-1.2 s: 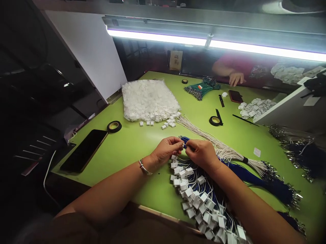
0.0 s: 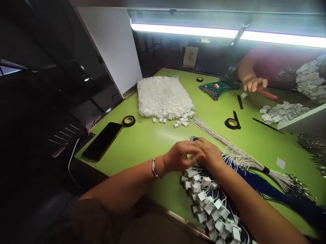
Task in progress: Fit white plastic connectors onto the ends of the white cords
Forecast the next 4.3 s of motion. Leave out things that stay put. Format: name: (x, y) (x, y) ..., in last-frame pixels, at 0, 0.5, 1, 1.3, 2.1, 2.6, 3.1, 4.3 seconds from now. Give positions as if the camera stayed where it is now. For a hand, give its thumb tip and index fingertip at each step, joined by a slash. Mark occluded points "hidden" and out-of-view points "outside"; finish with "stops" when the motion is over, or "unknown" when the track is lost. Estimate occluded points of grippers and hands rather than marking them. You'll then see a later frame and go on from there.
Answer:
white plastic connector: hidden hidden (183, 130) (192, 143) (194, 146) (194, 145) (194, 148) (195, 149)
left hand: (199, 157)/(203, 159) (177, 130)/(182, 128) (185, 132)/(186, 129) (195, 141)/(194, 140) (200, 145)/(192, 144) (196, 141)/(193, 145) (200, 143)/(194, 145) (200, 144)/(195, 146)
right hand: (194, 147)/(194, 149) (192, 149)/(193, 149) (196, 146)/(196, 147) (200, 145)/(199, 147) (199, 151)/(198, 155) (199, 149)/(196, 152) (200, 151)/(199, 156) (218, 135)/(217, 134)

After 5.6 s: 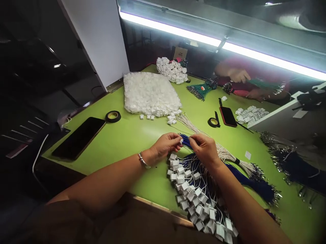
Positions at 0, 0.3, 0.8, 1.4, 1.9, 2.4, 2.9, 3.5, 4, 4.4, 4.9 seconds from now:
white plastic connector: (181, 140) (182, 141) (183, 145) (185, 147) hidden hidden hidden hidden hidden hidden hidden
white plastic connector: hidden hidden hidden hidden hidden hidden (158, 122) (176, 132) (181, 138) (183, 141) (182, 144)
white cord: (187, 138) (185, 142) (185, 145) (187, 148) hidden hidden hidden hidden hidden hidden hidden
left hand: (184, 138)/(181, 140) (184, 138)/(182, 141) (187, 142)/(183, 143) (189, 146)/(185, 147) (197, 183)/(197, 183) (156, 121)/(157, 121) (157, 123)/(161, 123) (176, 130)/(175, 129) (182, 138)/(181, 137) (184, 142)/(183, 140) (183, 145)/(184, 143)
right hand: (190, 139)/(188, 141) (188, 143)/(186, 147) (187, 146)/(184, 149) (189, 148)/(188, 153) (188, 138)/(189, 140) (186, 142)/(187, 145) (181, 145)/(180, 147) (186, 139)/(184, 139) (186, 142)/(183, 144) (186, 144)/(184, 146) (186, 147)/(185, 150)

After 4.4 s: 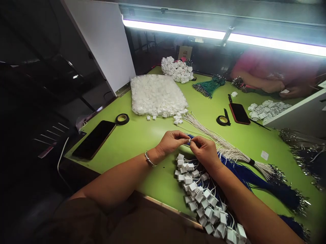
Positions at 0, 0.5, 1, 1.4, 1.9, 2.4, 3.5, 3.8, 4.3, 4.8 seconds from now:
white cord: hidden hidden hidden (210, 146) (195, 142) (194, 145) (204, 155) hidden hidden hidden
left hand: (191, 141)/(190, 139) (191, 145)/(191, 143) (198, 162)/(198, 160) (191, 143)/(191, 140) (191, 142)/(190, 139) (191, 143)/(192, 141) (201, 163)/(202, 163) (207, 210)/(218, 207) (175, 127)/(179, 123) (182, 133)/(184, 134)
right hand: (193, 144)/(191, 146) (194, 147)/(192, 150) (182, 127)/(182, 127) (202, 130)/(200, 133) (198, 143)/(196, 145) (196, 145)/(196, 152) (205, 146)/(202, 148) (195, 136)/(194, 137) (193, 137)/(192, 139) (191, 142)/(190, 143)

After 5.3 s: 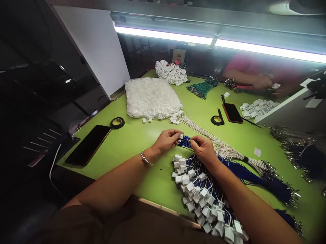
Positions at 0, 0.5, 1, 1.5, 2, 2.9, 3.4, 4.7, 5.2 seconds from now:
white plastic connector: (181, 136) (184, 140) (183, 140) (187, 144) (186, 145) (185, 142) (185, 141) (192, 149) (190, 149)
white cord: hidden hidden hidden hidden hidden (197, 121) (189, 141) (194, 150) (193, 150)
left hand: (182, 132)/(183, 133) (187, 138)/(185, 141) (186, 138)/(185, 140) (189, 140)/(186, 143) (189, 141)/(187, 144) (188, 139)/(186, 141) (187, 139)/(186, 140) (195, 147)/(190, 149) (193, 146)/(190, 147)
right hand: (191, 142)/(190, 145) (191, 144)/(190, 147) (192, 143)/(191, 147) (190, 145)/(189, 149) (190, 146)/(187, 149) (194, 114)/(193, 116) (192, 142)/(190, 144) (195, 151)/(194, 153) (196, 149)/(194, 151)

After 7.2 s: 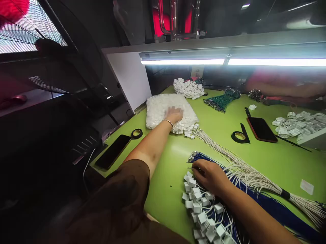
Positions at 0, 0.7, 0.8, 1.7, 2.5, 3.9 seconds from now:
white plastic connector: hidden hidden hidden (183, 158) (197, 159) (195, 161)
right hand: (194, 169)/(193, 171) (198, 167)/(195, 167) (200, 165)/(198, 165) (202, 162)/(200, 163) (203, 163)/(201, 165) (229, 149)/(230, 149)

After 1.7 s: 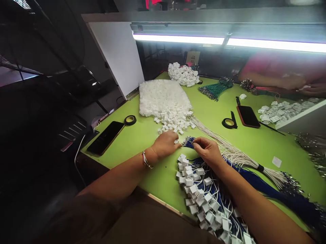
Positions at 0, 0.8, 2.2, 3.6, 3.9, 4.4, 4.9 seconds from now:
white plastic connector: (177, 142) (190, 142) (188, 143) (188, 143) (189, 142) (192, 146) (193, 148)
white cord: hidden hidden (218, 133) (195, 138) (196, 140) (194, 147) (195, 149)
left hand: (181, 141)/(177, 139) (190, 143)/(192, 138) (190, 143)/(188, 142) (190, 144)/(189, 142) (190, 143)/(188, 140) (192, 147)/(191, 144) (193, 149)/(192, 147)
right hand: (194, 144)/(193, 145) (195, 145)/(193, 147) (219, 134)/(219, 134) (196, 140)/(195, 140) (197, 142)/(197, 145) (196, 147)/(196, 152) (196, 150)/(195, 154)

